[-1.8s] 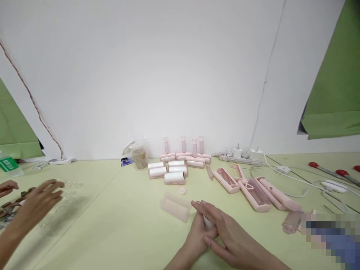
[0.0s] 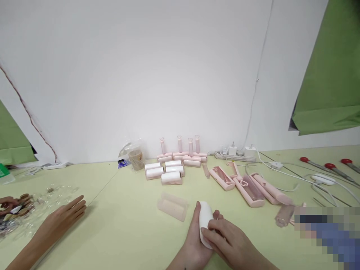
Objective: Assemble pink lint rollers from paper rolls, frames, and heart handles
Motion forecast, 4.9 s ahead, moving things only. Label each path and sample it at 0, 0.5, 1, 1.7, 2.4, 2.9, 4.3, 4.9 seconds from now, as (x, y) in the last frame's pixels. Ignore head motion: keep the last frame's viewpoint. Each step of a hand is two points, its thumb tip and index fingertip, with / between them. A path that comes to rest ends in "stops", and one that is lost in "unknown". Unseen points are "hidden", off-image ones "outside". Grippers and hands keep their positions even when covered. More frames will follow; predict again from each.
white paper roll: (207, 224) (207, 228) (204, 226) (203, 226) (203, 226) (213, 253) (214, 209) (212, 227)
round pink end cap: (210, 243) (208, 252) (207, 249) (210, 248) hidden hidden hidden hidden
translucent roller cover: (173, 206) (173, 206) (173, 206) (173, 206) (173, 206) (173, 206) (192, 214) (212, 231)
pink roller frame: (220, 179) (220, 179) (221, 176) (216, 230) (216, 232) (230, 261) (217, 199) (211, 217)
left hand: (201, 202)/(217, 213) (199, 201)/(213, 216) (194, 201)/(204, 210) (194, 204)/(198, 204) (220, 224)/(205, 199) outside/(231, 252) (186, 223)/(181, 197) (205, 237)/(198, 210)
right hand: (210, 238)/(201, 236) (211, 186)/(209, 182) (218, 174)/(217, 171) (215, 219)/(209, 211) (222, 210)/(214, 200) (239, 264)/(238, 262) (228, 205)/(216, 195) (220, 202)/(211, 197)

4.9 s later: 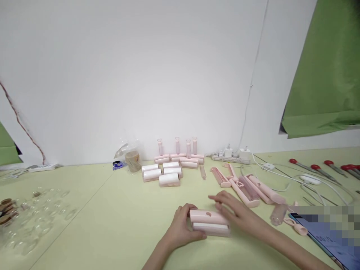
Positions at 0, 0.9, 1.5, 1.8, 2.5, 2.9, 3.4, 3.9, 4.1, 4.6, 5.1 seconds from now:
white paper roll: (210, 227) (210, 226) (210, 226) (211, 226) (211, 227) (213, 230) (218, 241) (211, 236) stops
translucent roller cover: (211, 231) (211, 229) (212, 231) (213, 231) (213, 230) (214, 234) (220, 244) (208, 237) (212, 235) (208, 239) (209, 238)
pink roller frame: (209, 217) (209, 216) (203, 218) (209, 218) (199, 218) (212, 220) (211, 236) (219, 239) (206, 223) (209, 225) (211, 225)
translucent pink handle tube: (279, 214) (220, 209) hidden hidden hidden (210, 214) (213, 225) (220, 222) (210, 208) (205, 208) (203, 204)
pink heart handle cap: (297, 227) (297, 227) (297, 227) (297, 227) (297, 227) (297, 227) (297, 227) (297, 227) (297, 227) (281, 220) (208, 185)
left hand: (204, 238)/(196, 211) (205, 234)/(199, 211) (206, 232)/(200, 210) (205, 232)/(195, 209) (204, 235)/(197, 210) (205, 233)/(199, 211) (223, 260)/(205, 240) (219, 259)/(210, 244) (197, 249)/(194, 222) (211, 222)/(189, 187) (214, 197)/(207, 209)
right hand: (218, 201)/(210, 197) (219, 212)/(215, 207) (215, 213)/(213, 216) unknown

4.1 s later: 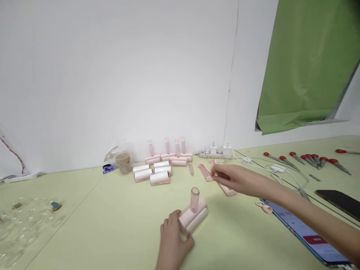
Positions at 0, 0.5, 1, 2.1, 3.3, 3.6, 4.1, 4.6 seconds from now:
white paper roll: (196, 221) (193, 221) (193, 221) (196, 224) (186, 226) (154, 216) (138, 192) (139, 190)
translucent roller cover: (197, 224) (193, 225) (193, 225) (196, 227) (186, 230) (155, 220) (139, 195) (140, 193)
pink roller frame: (192, 214) (193, 213) (194, 213) (197, 216) (186, 216) (153, 208) (137, 186) (138, 184)
translucent pink handle tube: (195, 200) (189, 199) (187, 195) (190, 201) (183, 204) (150, 197) (134, 177) (135, 174)
pink heart handle cap: (265, 207) (254, 205) (191, 178) (187, 183) (182, 189) (147, 185) (131, 166) (131, 164)
white paper roll: (159, 178) (159, 178) (159, 178) (159, 178) (159, 178) (159, 178) (178, 192) (200, 202)
translucent roller cover: (160, 182) (160, 182) (160, 182) (160, 182) (160, 182) (160, 182) (177, 197) (193, 209)
left hand: (185, 238)/(183, 215) (196, 211)/(177, 183) (198, 189)/(193, 201) (177, 186)/(193, 207) (181, 238)/(177, 204) (143, 222)/(146, 203) (138, 192)/(126, 179) (201, 188)/(191, 178)
right hand: (216, 180)/(216, 184) (251, 204)/(254, 210) (189, 184)/(189, 184) (179, 189)/(172, 195) (194, 221)/(187, 209) (177, 185)/(171, 174) (183, 197)/(178, 186) (198, 200)/(193, 207)

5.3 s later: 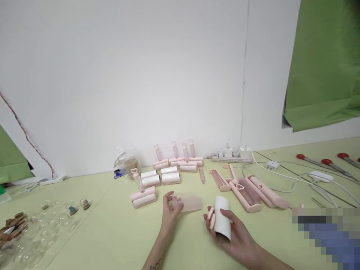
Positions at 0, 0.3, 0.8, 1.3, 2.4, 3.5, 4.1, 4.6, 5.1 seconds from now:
white paper roll: (223, 218) (220, 223) (212, 243) (218, 244) (207, 227) (191, 230) (184, 226) (187, 230) (188, 236)
translucent roller cover: (186, 203) (193, 207) stops
round pink end cap: (210, 214) (208, 221) (200, 212) (209, 217) (194, 209) hidden hidden hidden hidden
round pink end cap: (213, 221) (211, 230) (208, 264) (214, 265) (221, 240) (201, 253) (198, 247) (201, 250) hidden
pink roller frame: (220, 180) (220, 180) (220, 180) (220, 180) (220, 180) (220, 185) (215, 191) (201, 227) (202, 244)
left hand: (181, 202)/(173, 192) (198, 219)/(195, 200) (200, 208)/(203, 207) (210, 221)/(215, 215) (195, 209)/(199, 208) (188, 204)/(197, 208) (182, 202)/(186, 201) (184, 206)/(187, 202) (208, 237)/(199, 211)
right hand: (220, 210)/(211, 207) (216, 218)/(207, 215) (216, 256)/(201, 254) (216, 248)/(209, 254) (217, 235)/(209, 222) (213, 179)/(220, 179) (207, 186)/(207, 190) (197, 215)/(194, 208) (211, 233)/(202, 217)

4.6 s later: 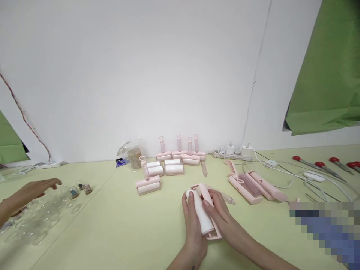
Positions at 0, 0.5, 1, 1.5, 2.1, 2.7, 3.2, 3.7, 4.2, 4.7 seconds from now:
white paper roll: (200, 211) (199, 217) (210, 235) (215, 248) (214, 249) (207, 213) (207, 198) (206, 219) (207, 218) (208, 222)
translucent roller cover: (203, 193) (203, 193) (203, 193) (203, 193) (203, 193) (203, 193) (205, 208) (206, 223) (207, 222) (208, 225)
pink roller frame: (210, 211) (212, 225) (219, 247) (231, 253) (227, 257) (217, 206) (206, 188) (205, 210) (206, 209) (206, 213)
translucent pink handle tube: (227, 199) (227, 199) (227, 199) (227, 199) (227, 199) (227, 199) (221, 192) (216, 187) (211, 182) (201, 195)
left hand: (193, 193)/(194, 190) (217, 220)/(206, 198) (219, 261)/(215, 230) (224, 268)/(220, 242) outside/(223, 246) (220, 228)/(203, 187) (195, 216)/(186, 192) (195, 226)/(192, 201) (196, 224)/(194, 205) (196, 227)/(193, 205)
right hand: (206, 201)/(201, 195) (220, 216)/(210, 203) (229, 247)/(229, 244) (230, 265)/(235, 257) (232, 264)/(231, 254) (226, 225)/(211, 204) (204, 189)/(200, 185) (204, 195)/(200, 190) (209, 178)/(210, 175) (201, 199)/(203, 194)

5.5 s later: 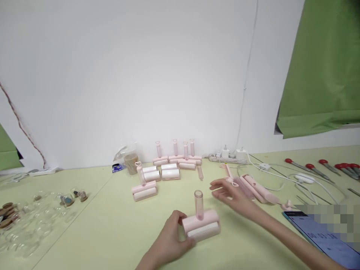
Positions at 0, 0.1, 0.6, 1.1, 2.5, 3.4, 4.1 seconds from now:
white paper roll: (203, 230) (200, 232) (202, 232) (200, 232) (202, 233) hidden (145, 207)
translucent roller cover: (204, 235) (201, 236) (203, 237) (199, 235) (199, 238) hidden (145, 211)
pink roller frame: (200, 221) (198, 221) (204, 222) (203, 222) (205, 223) hidden (145, 200)
translucent pink handle tube: (199, 205) (197, 206) (201, 211) (200, 207) (199, 208) hidden (140, 189)
pink heart handle cap: (233, 183) (233, 183) (230, 178) (213, 183) (197, 188) (198, 193) (137, 175)
left hand: (192, 243)/(187, 222) (190, 245)/(182, 211) (211, 197)/(210, 199) (208, 202)/(209, 203) (188, 190)/(203, 210) unknown
right hand: (214, 193)/(213, 190) (227, 181)/(225, 183) (230, 183)/(227, 181) (211, 175)/(212, 181) (186, 192)/(185, 194) (196, 202)/(188, 186) (177, 179)/(173, 170)

